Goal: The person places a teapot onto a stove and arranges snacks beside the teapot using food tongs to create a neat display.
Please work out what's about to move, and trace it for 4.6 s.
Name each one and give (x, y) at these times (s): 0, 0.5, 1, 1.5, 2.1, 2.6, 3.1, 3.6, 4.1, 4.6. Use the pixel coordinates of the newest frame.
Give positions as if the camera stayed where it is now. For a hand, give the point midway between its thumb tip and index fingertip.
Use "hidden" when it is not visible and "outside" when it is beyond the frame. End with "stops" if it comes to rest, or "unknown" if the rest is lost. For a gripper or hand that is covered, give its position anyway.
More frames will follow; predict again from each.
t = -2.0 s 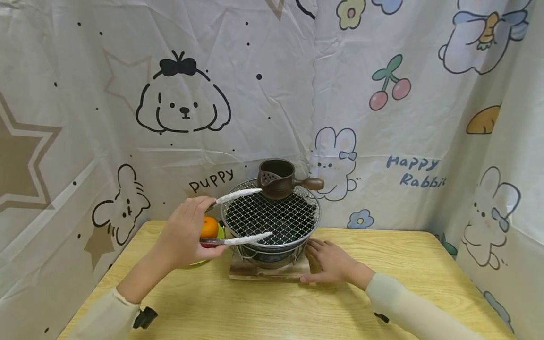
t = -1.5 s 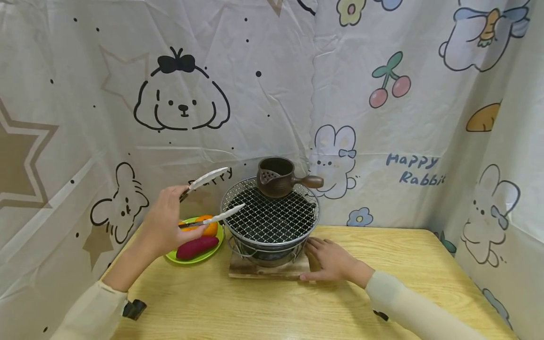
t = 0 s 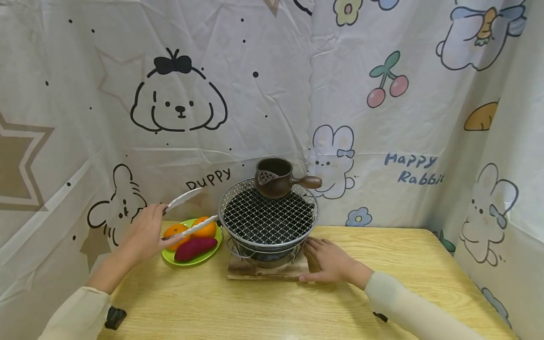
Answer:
left hand: (178, 220) (180, 224) (179, 228) (179, 228) (181, 226) (184, 224) (186, 226) stops

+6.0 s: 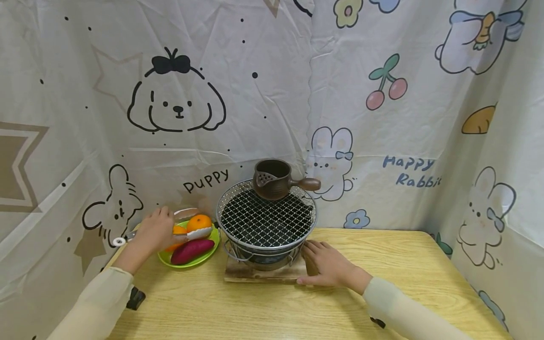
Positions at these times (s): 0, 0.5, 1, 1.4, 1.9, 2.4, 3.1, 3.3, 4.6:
white-tipped metal food tongs: (166, 229) (166, 230) (167, 232) (167, 231) (164, 231) (160, 229) (158, 224) (157, 222) (159, 201)
orange tangerine: (200, 226) (199, 226) (202, 226) (202, 224) (201, 220) (199, 216) (198, 209) (198, 205) (205, 180)
left hand: (182, 228) (181, 230) (183, 230) (183, 228) (181, 226) (176, 224) (173, 218) (172, 217) (172, 196)

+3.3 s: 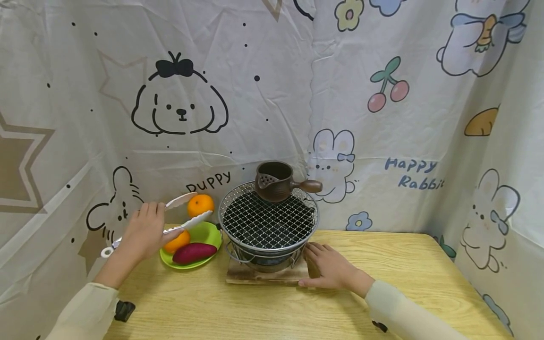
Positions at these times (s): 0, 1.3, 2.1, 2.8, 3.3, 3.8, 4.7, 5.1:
white-tipped metal food tongs: (160, 223) (162, 202) (176, 196) (183, 199) (188, 199) (189, 198) (193, 197) (195, 195)
orange tangerine: (201, 207) (207, 181) (225, 183) (231, 191) (235, 193) (236, 193) stops
left hand: (174, 218) (174, 198) (191, 193) (198, 198) (204, 198) (204, 197) (210, 196) (211, 195)

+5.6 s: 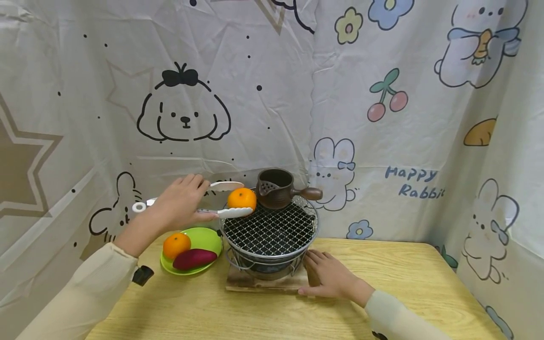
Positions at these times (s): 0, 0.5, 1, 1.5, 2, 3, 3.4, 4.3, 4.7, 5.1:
white-tipped metal food tongs: (197, 200) (198, 200) (199, 200) (199, 200) (199, 201) (196, 201) (191, 199) (169, 210) (158, 223) (149, 231)
left hand: (214, 200) (215, 199) (216, 199) (216, 199) (215, 201) (213, 199) (207, 196) (184, 205) (176, 217) (169, 225)

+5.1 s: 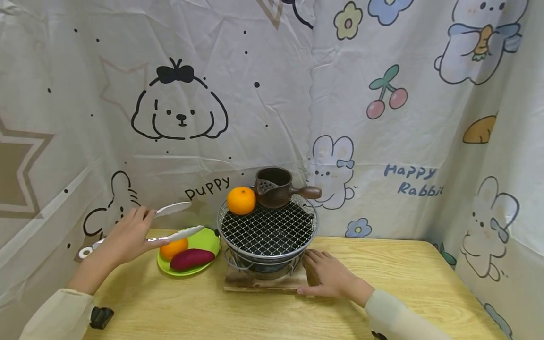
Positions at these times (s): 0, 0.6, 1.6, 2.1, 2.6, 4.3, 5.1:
white-tipped metal food tongs: (144, 231) (132, 239) (130, 246) (132, 249) (134, 249) (143, 249) (145, 248)
orange tangerine: (173, 247) (173, 247) (173, 247) (173, 247) (174, 245) (180, 241) (182, 239)
left hand: (165, 226) (154, 234) (151, 241) (153, 243) (155, 244) (162, 242) (163, 242)

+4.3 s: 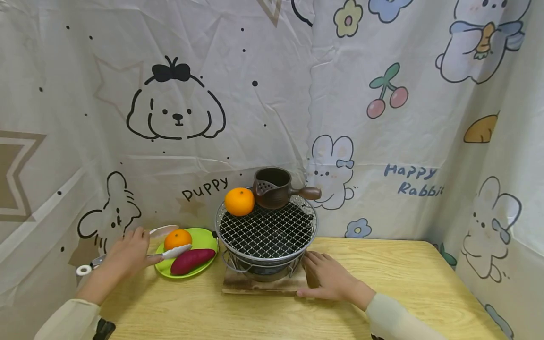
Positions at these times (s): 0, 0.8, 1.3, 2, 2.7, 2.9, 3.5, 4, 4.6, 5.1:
white-tipped metal food tongs: (139, 251) (141, 250) (136, 245) (134, 228) (144, 209) (145, 205) (168, 197) (201, 194) (232, 199) (246, 205)
orange tangerine: (178, 243) (179, 241) (177, 233) (179, 212) (192, 192) (194, 187) (221, 180) (254, 182) (283, 193) (294, 201)
left hand: (159, 244) (160, 244) (156, 238) (155, 221) (163, 202) (164, 199) (187, 191) (218, 190) (248, 198) (261, 203)

